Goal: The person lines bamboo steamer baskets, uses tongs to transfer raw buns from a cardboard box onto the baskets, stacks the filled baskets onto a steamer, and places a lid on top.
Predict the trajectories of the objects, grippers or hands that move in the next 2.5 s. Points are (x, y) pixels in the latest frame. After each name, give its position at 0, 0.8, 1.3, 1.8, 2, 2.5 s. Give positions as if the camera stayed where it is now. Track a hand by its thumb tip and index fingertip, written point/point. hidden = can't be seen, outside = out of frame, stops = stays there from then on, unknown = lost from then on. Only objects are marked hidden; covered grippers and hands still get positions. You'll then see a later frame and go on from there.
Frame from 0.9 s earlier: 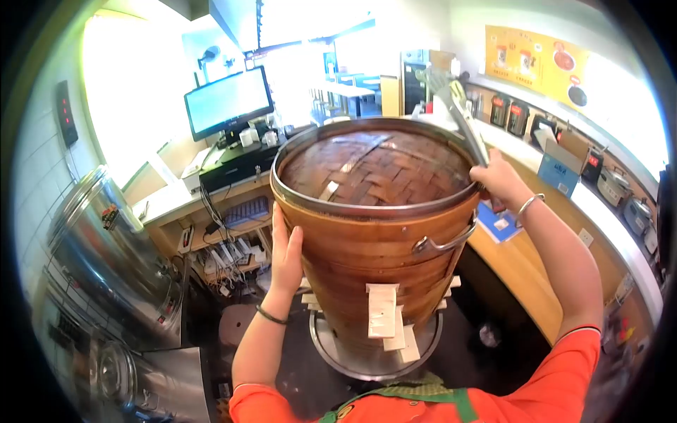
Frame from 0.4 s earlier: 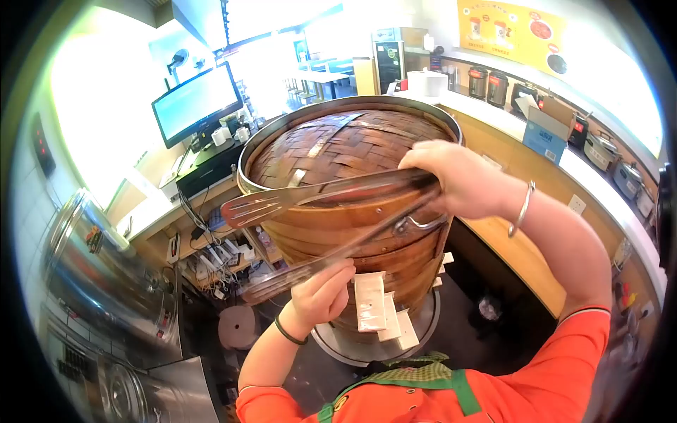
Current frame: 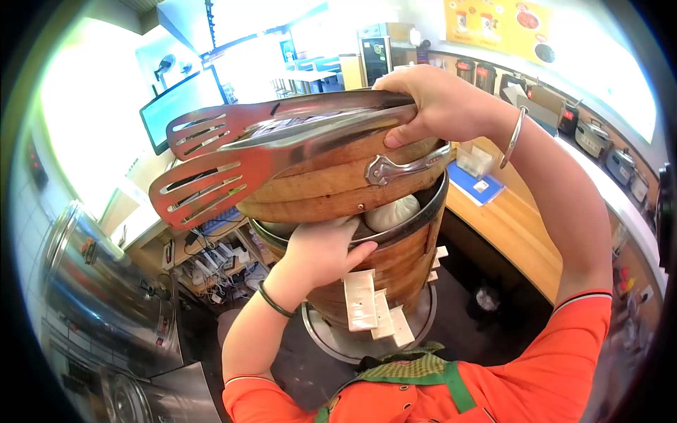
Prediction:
metal slotted tongs: (286, 143) (473, 260) (434, 282) (434, 299) (452, 305) (538, 346)
left hand: (370, 244)/(352, 218) (345, 323)/(349, 301) (384, 309)/(397, 312) (378, 333)/(380, 328) (384, 324)/(387, 317) (393, 326)/(394, 331)
right hand: (392, 139)/(386, 110) (439, 311)/(446, 303) (405, 327)/(407, 326) (410, 337)/(412, 338) (427, 338)/(430, 338) (521, 372)/(528, 373)

